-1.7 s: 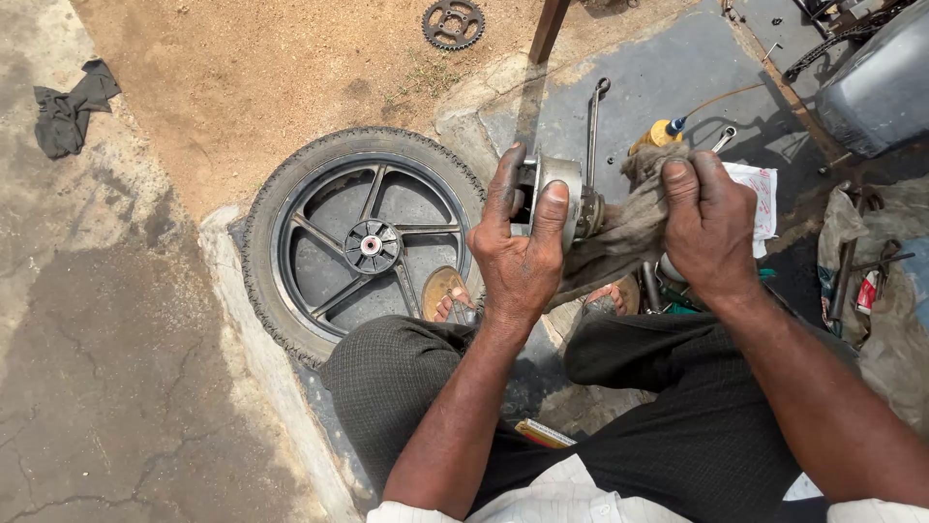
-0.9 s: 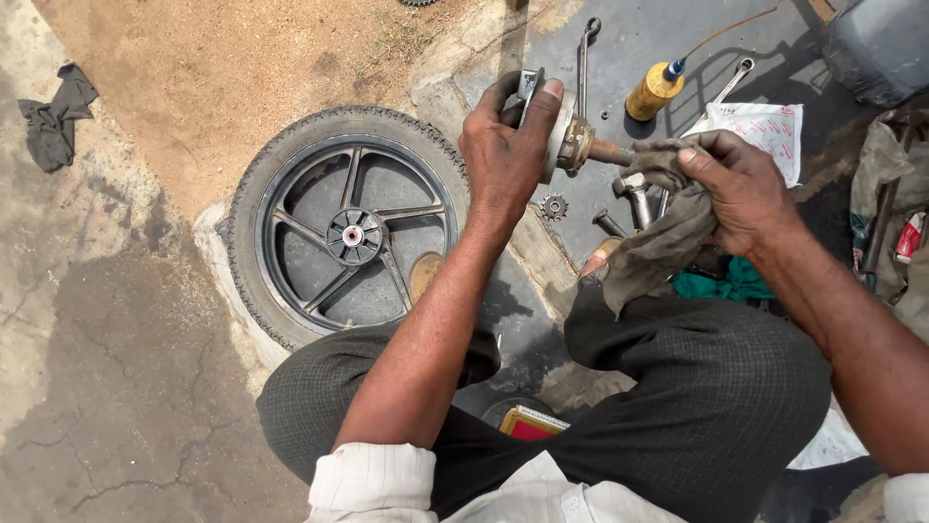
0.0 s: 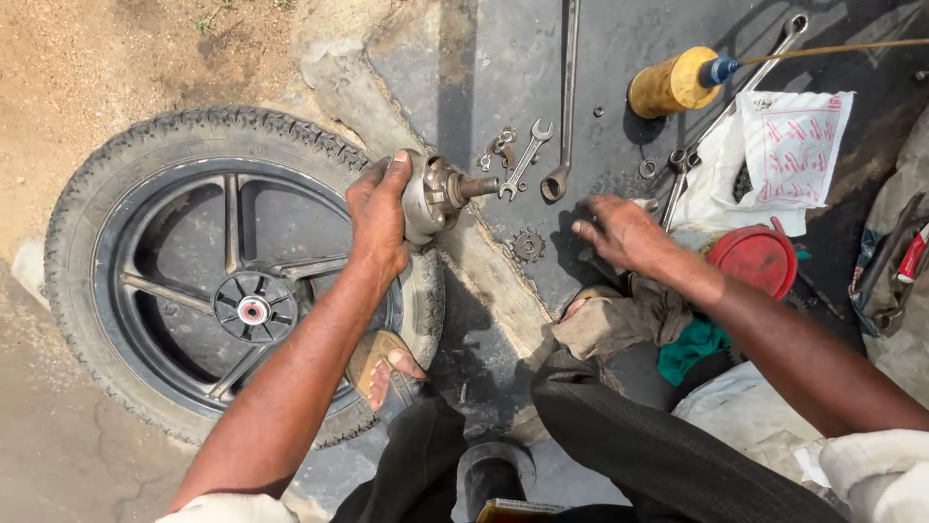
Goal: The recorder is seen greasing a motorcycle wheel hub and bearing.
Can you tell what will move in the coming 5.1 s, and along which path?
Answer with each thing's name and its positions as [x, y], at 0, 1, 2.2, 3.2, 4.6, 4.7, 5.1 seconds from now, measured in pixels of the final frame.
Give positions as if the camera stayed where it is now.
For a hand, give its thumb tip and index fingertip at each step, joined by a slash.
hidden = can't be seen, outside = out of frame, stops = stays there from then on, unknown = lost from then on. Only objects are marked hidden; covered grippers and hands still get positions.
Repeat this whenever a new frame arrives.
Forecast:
metal sprocket hub with axle sleeve: [436, 195] [455, 61] outside stops
long offset ring spanner: [568, 94] [568, 94] [532, 88] outside outside outside [607, 49]
left hand: [400, 155]/[412, 153] [431, 37]/[427, 11] [438, 19]/[433, 11] [443, 20]/[428, 8] [457, 10]/[433, 2] [458, 7]/outside [456, 3]/outside
right hand: [576, 228]/[580, 204] [457, 70]/[482, 60] [544, 186]/[572, 173] outside outside [638, 12]/[634, 16] [563, 132]/[565, 137]

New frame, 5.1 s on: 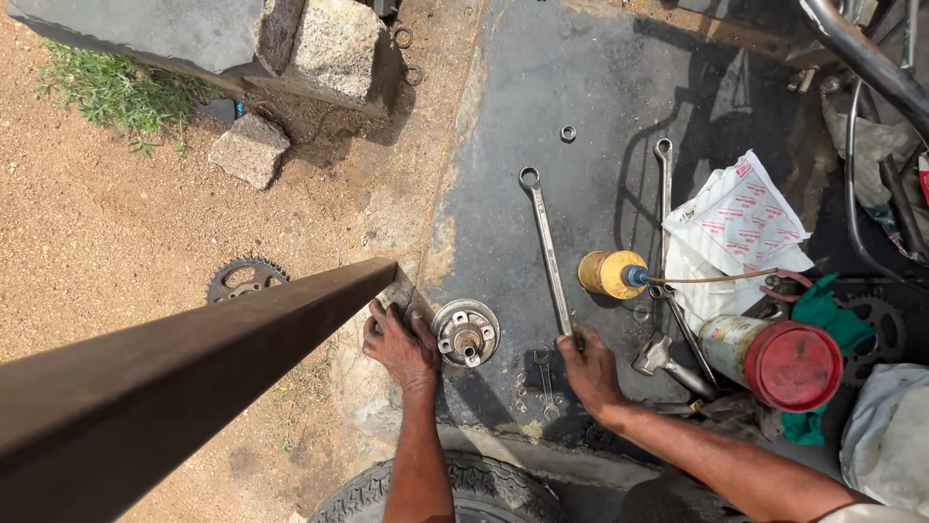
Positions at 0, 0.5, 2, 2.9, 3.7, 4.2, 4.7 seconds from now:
metal sprocket hub with axle sleeve: [464, 333] [464, 333] [496, 381] [488, 380] [488, 377] stops
long offset ring spanner: [550, 259] [554, 300] stops
steel hex nut: [568, 134] hidden [496, 415] [493, 401] stops
left hand: [416, 312]/[394, 307] [406, 336]/[385, 329] [500, 351]/[477, 325] [520, 348]/[499, 326] [520, 347]/[499, 327] stops
right hand: [565, 340]/[566, 330] [517, 170]/[556, 130] [503, 382]/[479, 372] [516, 371]/[485, 362] [510, 372]/[492, 348] [499, 368]/[504, 332] [509, 376]/[488, 346]

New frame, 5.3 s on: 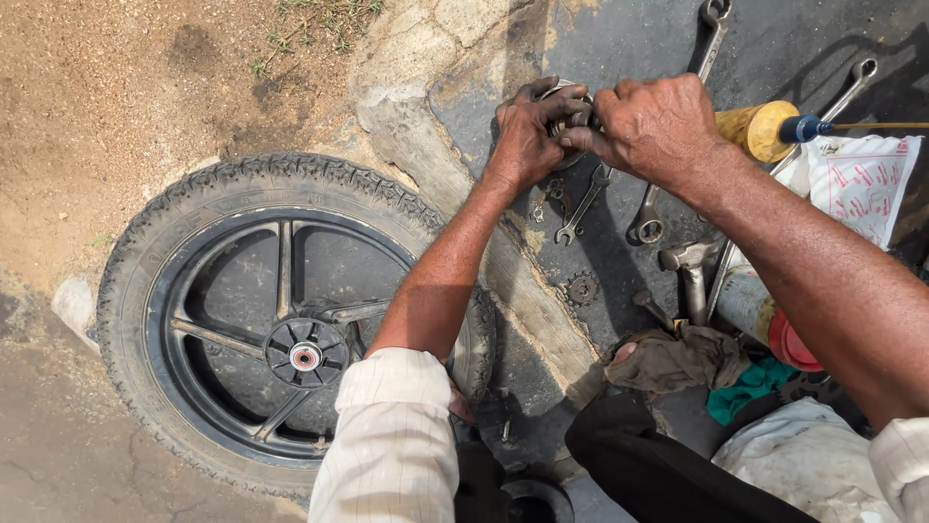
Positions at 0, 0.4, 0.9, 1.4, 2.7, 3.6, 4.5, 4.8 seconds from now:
right hand: [577, 145]/[611, 104] [595, 142]/[604, 111] [589, 127]/[598, 112] [589, 141]/[588, 101] [585, 145]/[611, 88] [576, 144]/[611, 100] [578, 129]/[606, 99] [575, 109]/[615, 98]

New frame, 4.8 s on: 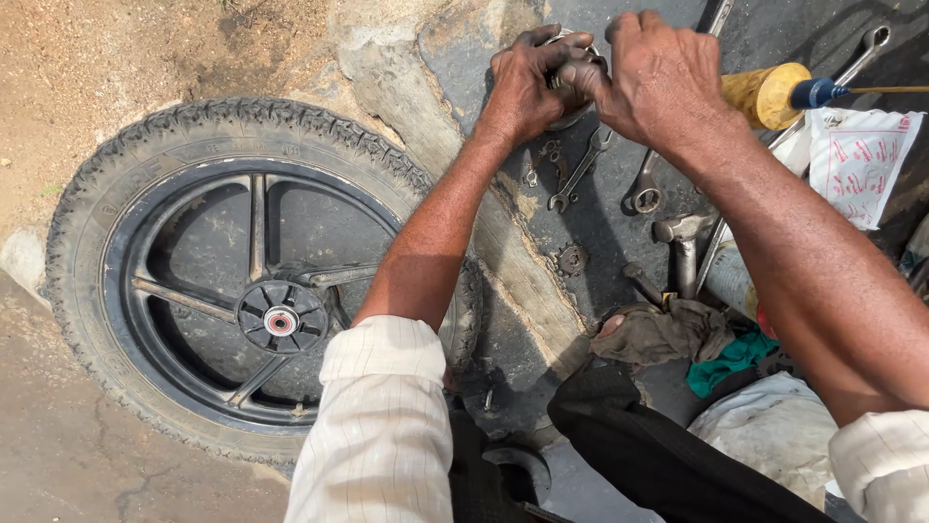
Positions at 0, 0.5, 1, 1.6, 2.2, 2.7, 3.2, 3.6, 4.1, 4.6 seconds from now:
metal sprocket hub with axle sleeve: [572, 77] [575, 73] [585, 70] [578, 66] [584, 68] [580, 69] [575, 67] [572, 67] [569, 69] [575, 57]
dirty grey-brown rag: [663, 333] [663, 333] [659, 309] [658, 265] stops
steel hammer with metal handle: [682, 232] [687, 231] [786, 173] [649, 56] [663, 33] [622, 48] [628, 46] [625, 48] [629, 48] [660, 53]
left hand: [593, 95]/[587, 55] [598, 85]/[592, 52] [602, 100]/[602, 36] [606, 82]/[605, 49] [607, 84]/[607, 54] [600, 86]/[602, 51] [599, 87]/[600, 49] [600, 89]/[599, 44] [602, 90]/[600, 44] [588, 107]/outside
right hand: [581, 67]/[625, 57] [664, 272]/[721, 261] [725, 198]/[757, 196] [647, 82]/[686, 52] [642, 96]/[669, 56] [648, 96]/[675, 50] [650, 102]/[674, 58] [642, 98]/[673, 64] [648, 101]/[675, 60] [639, 128]/[668, 95]

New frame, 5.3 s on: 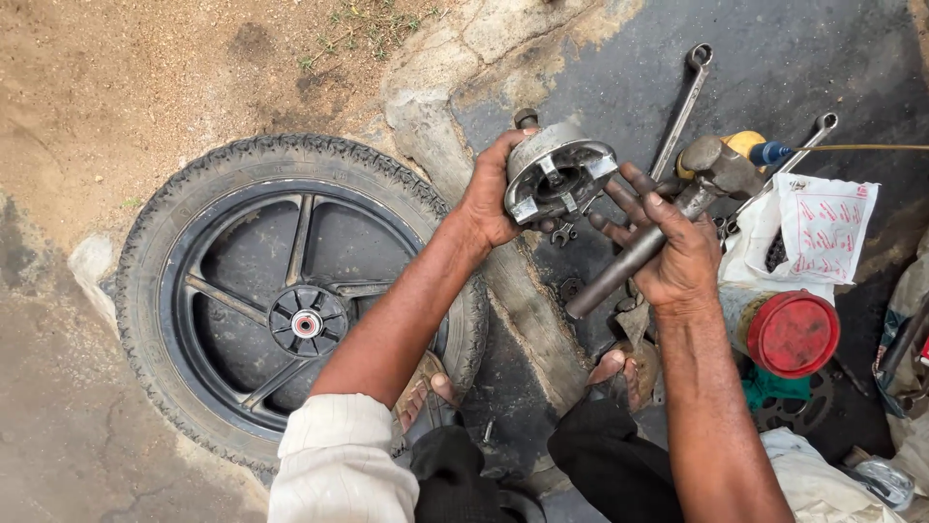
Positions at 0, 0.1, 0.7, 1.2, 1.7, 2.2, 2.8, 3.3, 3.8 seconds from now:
metal sprocket hub with axle sleeve: [559, 174] [555, 183] [546, 238] [495, 238] [506, 261] [508, 257] [506, 260] stops
steel hex nut: [525, 119] [520, 128] [618, 186] [554, 221] [570, 256] [565, 251] [559, 262] [554, 270] [540, 257]
steel hammer with metal handle: [718, 170] [729, 163] [688, 222] [779, 311] [713, 253] [896, 299] [590, 263] [650, 244] [712, 285]
left hand: [528, 128]/[570, 151] [524, 136]/[566, 164] [452, 239]/[518, 200] [456, 234]/[487, 182] [471, 255]/[501, 216] [474, 249]/[504, 207] [476, 251]/[503, 218] [476, 260]/[506, 235] [469, 253]/[499, 228]
right hand: [651, 200]/[654, 177] [659, 196]/[662, 173] [613, 252]/[606, 225] [688, 310]/[723, 291] [657, 282]/[666, 268] [715, 299]/[732, 277] [613, 298]/[617, 246] [633, 283]/[642, 261] [625, 281]/[627, 272]

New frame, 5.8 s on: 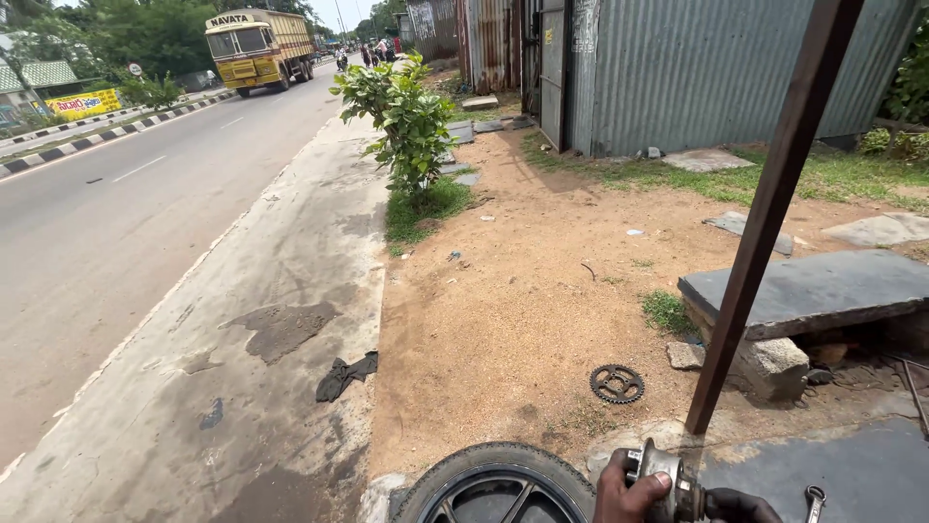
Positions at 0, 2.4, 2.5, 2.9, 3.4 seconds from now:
metal sprocket hub with axle sleeve: [665, 481] hidden outside outside outside

